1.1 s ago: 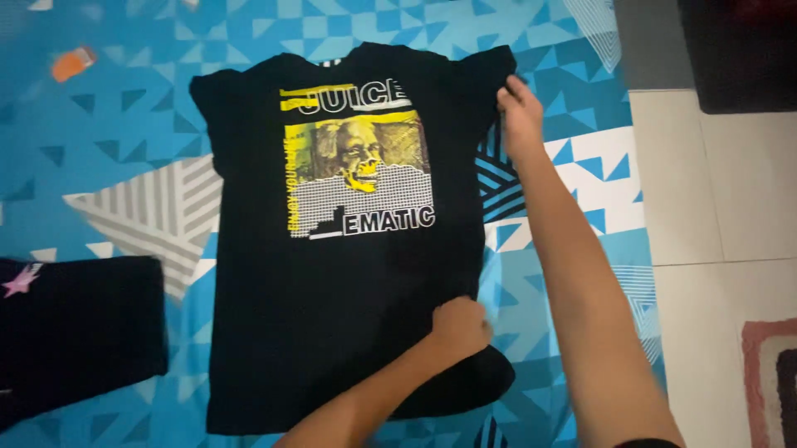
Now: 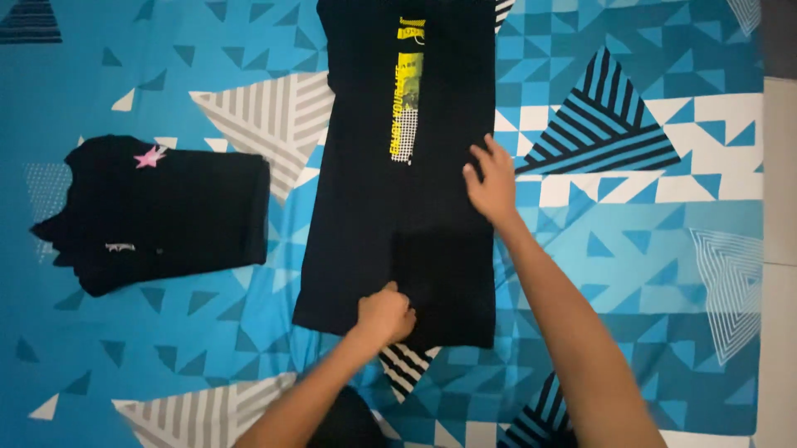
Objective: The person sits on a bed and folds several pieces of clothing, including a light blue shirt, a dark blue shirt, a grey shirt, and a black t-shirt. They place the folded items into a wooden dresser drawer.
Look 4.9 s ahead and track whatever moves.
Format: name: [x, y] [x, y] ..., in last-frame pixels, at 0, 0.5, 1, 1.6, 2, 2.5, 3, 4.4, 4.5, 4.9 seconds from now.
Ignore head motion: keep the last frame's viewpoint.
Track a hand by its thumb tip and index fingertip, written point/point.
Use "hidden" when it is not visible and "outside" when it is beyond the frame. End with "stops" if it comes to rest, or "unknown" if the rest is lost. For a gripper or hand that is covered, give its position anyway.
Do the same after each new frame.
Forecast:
black t-shirt with yellow graphic print: [405, 168] [401, 176] [395, 166] [409, 148] [431, 163] [421, 152] [422, 155] [437, 243] [437, 241] [446, 231]
left hand: [411, 309]/[399, 309] [330, 276]/[296, 247] [342, 248]/[337, 232] [407, 256]/[411, 220] [448, 299]/[450, 262] [444, 322]/[441, 290] [402, 289]/[388, 260] [413, 382]/[418, 360] [411, 398]/[418, 370] [430, 223]/[423, 205]
right hand: [466, 166]/[472, 146] [425, 230]/[426, 206] [320, 129]/[320, 100] [373, 61]/[362, 24] [447, 80]/[445, 45] [433, 138]/[444, 107] [455, 256]/[474, 232] [489, 376]/[483, 355] [487, 386]/[482, 362] [485, 225]/[491, 213]

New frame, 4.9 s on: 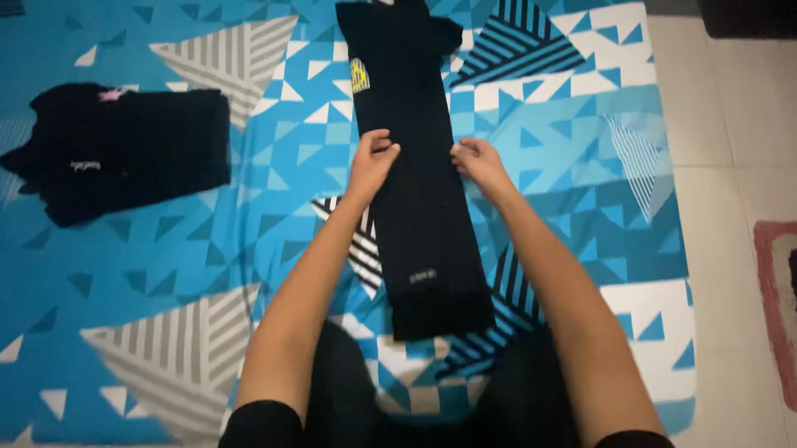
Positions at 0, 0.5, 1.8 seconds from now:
black t-shirt with yellow graphic print: [417, 162] [418, 182] [403, 158]
left hand: [401, 150]/[393, 138] [399, 109]/[394, 98] [385, 124]/[389, 112]
right hand: [451, 152]/[455, 145] [433, 48]/[439, 52] [400, 147]/[401, 115]

